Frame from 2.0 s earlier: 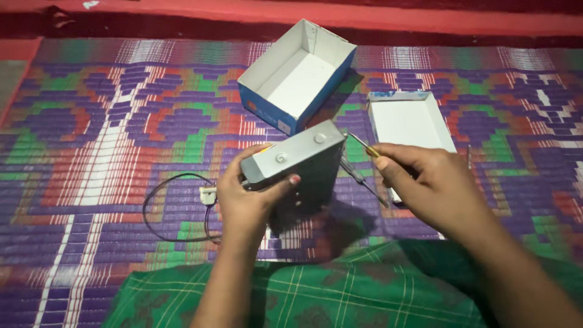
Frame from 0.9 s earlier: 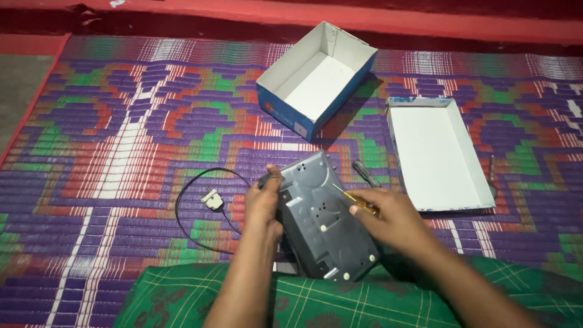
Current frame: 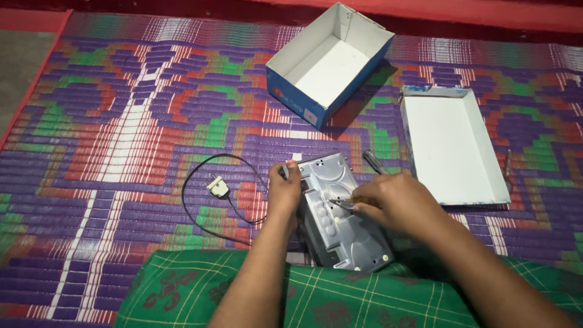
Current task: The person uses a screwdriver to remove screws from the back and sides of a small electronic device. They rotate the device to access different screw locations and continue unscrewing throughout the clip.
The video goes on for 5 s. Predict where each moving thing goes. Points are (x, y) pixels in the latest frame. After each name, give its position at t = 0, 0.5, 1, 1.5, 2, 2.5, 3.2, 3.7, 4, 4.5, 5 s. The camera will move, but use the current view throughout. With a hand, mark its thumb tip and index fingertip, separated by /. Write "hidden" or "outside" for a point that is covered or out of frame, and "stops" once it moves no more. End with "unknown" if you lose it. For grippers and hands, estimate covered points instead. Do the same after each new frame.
yellow-handled screwdriver: (353, 201) (353, 199) (346, 199) (342, 200) (343, 200) (363, 210) (349, 200) (344, 201) (342, 202) (344, 203) (348, 202)
right hand: (357, 210)/(354, 198) (359, 205)/(354, 195) (367, 201)/(365, 197) (361, 205)/(362, 203) (347, 198)/(360, 196) (366, 223)/(359, 206) (376, 203)/(351, 194) (365, 206)/(348, 193) (362, 203)/(351, 192) (362, 212)/(358, 206) (347, 196)/(356, 209)

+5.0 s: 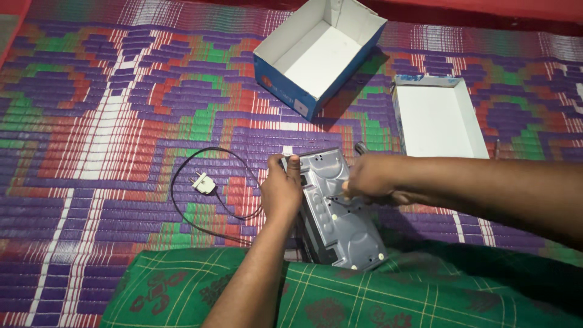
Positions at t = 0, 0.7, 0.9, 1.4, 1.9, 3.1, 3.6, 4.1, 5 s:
yellow-handled screwdriver: (343, 194) (357, 198) (353, 189) (345, 189) (341, 191) (340, 191) (352, 196) (323, 174) (319, 172)
left hand: (296, 153)/(280, 155) (291, 153)/(280, 155) (292, 152)/(281, 155) (292, 152)/(280, 155) (291, 152)/(282, 155) (295, 150)/(280, 152) (280, 149)/(280, 151) stops
right hand: (343, 188)/(351, 201) (359, 209)/(352, 192) (374, 203)/(357, 186) (371, 193)/(353, 184) (365, 189)/(351, 181) (351, 191)/(355, 186) (356, 191)/(354, 205) (338, 182)/(333, 174) (341, 174)/(330, 168)

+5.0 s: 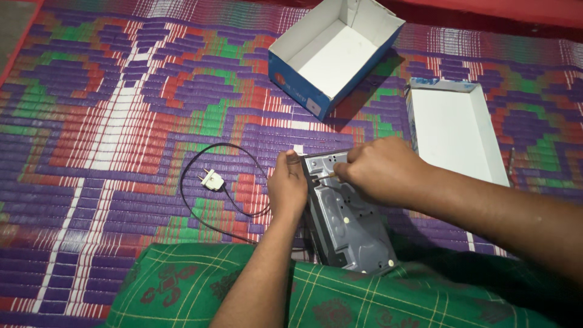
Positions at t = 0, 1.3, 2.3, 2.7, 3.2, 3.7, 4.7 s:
gray metal set-top box: (346, 214) (349, 216) (349, 215) (347, 217) (348, 219) (347, 217) (336, 199)
yellow-handled screwdriver: (333, 175) (343, 179) (335, 179) (331, 183) (330, 183) (334, 181) (354, 191)
left hand: (294, 149)/(293, 157) (303, 153)/(302, 157) (297, 150)/(301, 159) (298, 151)/(300, 161) (299, 151)/(300, 159) (299, 152)/(299, 162) (313, 166)/(287, 176)
right hand: (355, 178)/(345, 171) (346, 180)/(344, 177) (357, 182)/(344, 173) (358, 187)/(355, 180) (358, 185)/(358, 183) (337, 183)/(347, 185) (364, 195)/(355, 204)

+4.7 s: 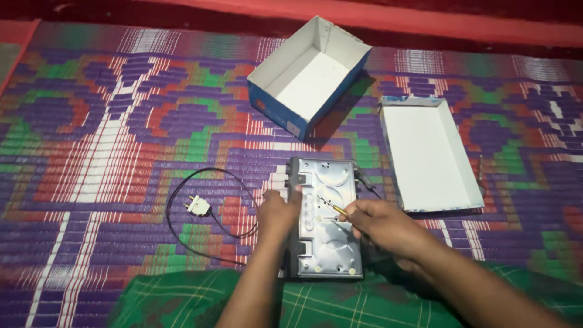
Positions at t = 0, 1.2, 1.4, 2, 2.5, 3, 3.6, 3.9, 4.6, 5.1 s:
gray metal set-top box: (324, 219) (324, 200) (321, 200) (321, 202) (317, 202) (318, 202) (323, 202) (324, 204) (312, 206) (309, 192)
yellow-handled screwdriver: (340, 210) (345, 230) (332, 231) (335, 228) (346, 222) (373, 200) (386, 183) (390, 178) (387, 180) (381, 163)
left hand: (300, 187)/(276, 198) (304, 187)/(288, 197) (301, 187)/(291, 204) (290, 178)/(293, 205) (306, 205)/(285, 204) (308, 215)/(288, 204) (310, 215)/(288, 200) (297, 183)/(286, 197) (290, 187)/(274, 206) (276, 177)/(276, 203)
right hand: (349, 215)/(341, 224) (342, 238)/(337, 223) (342, 242)/(329, 223) (337, 240)/(331, 220) (344, 232)/(339, 214) (369, 208)/(369, 193) (385, 189)/(388, 184) (388, 182)/(391, 178) (389, 185)/(392, 184) (386, 168)/(378, 166)

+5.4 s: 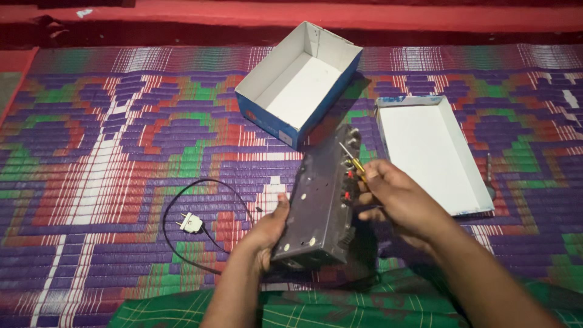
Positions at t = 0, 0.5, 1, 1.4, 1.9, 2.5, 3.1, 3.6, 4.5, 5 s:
gray metal set-top box: (319, 200) (323, 206) (321, 210) (320, 208) (324, 208) (323, 211) (314, 197) (322, 205) (331, 207) (332, 210)
yellow-handled screwdriver: (356, 164) (345, 175) (341, 187) (336, 183) (341, 184) (350, 184) (373, 160) (370, 170) (368, 180) (357, 198)
left hand: (281, 195)/(304, 218) (297, 205)/(318, 220) (303, 199)/(304, 219) (320, 189)/(304, 164) (299, 178)/(295, 117) (314, 164)/(335, 139) (276, 200)/(264, 155) (296, 223)/(266, 178) (317, 231)/(293, 182) (330, 239)/(302, 183)
right hand: (368, 170)/(358, 181) (347, 188)/(346, 181) (340, 196)/(339, 190) (341, 198)/(339, 195) (344, 198)/(344, 194) (354, 195)/(353, 191) (377, 173)/(377, 165) (369, 183)/(371, 164) (386, 178)/(399, 159) (371, 200)/(390, 171)

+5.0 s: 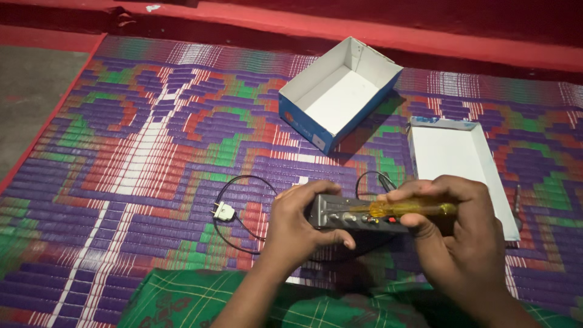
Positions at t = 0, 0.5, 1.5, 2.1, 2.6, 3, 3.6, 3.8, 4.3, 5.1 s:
gray metal set-top box: (363, 219) (360, 219) (360, 222) (353, 219) (354, 218) (362, 223) (375, 227) (374, 226) (375, 226) (372, 230)
yellow-handled screwdriver: (392, 210) (390, 217) (379, 226) (367, 227) (372, 227) (390, 216) (424, 204) (426, 204) (422, 206) (401, 227)
left hand: (357, 246)/(336, 189) (358, 249)/(338, 197) (357, 253)/(341, 200) (357, 248)/(343, 199) (355, 246)/(345, 200) (359, 251)/(344, 202) (361, 256)/(345, 207) (362, 253)/(345, 205) (364, 254)/(345, 204) (368, 256)/(351, 208)
right hand: (406, 213)/(427, 188) (414, 218)/(436, 202) (404, 234)/(424, 228) (383, 263)/(406, 243) (400, 233)/(414, 238) (409, 216)/(421, 207) (432, 198)/(452, 188) (430, 199)/(451, 188) (426, 203)/(450, 190) (417, 252)/(405, 223)

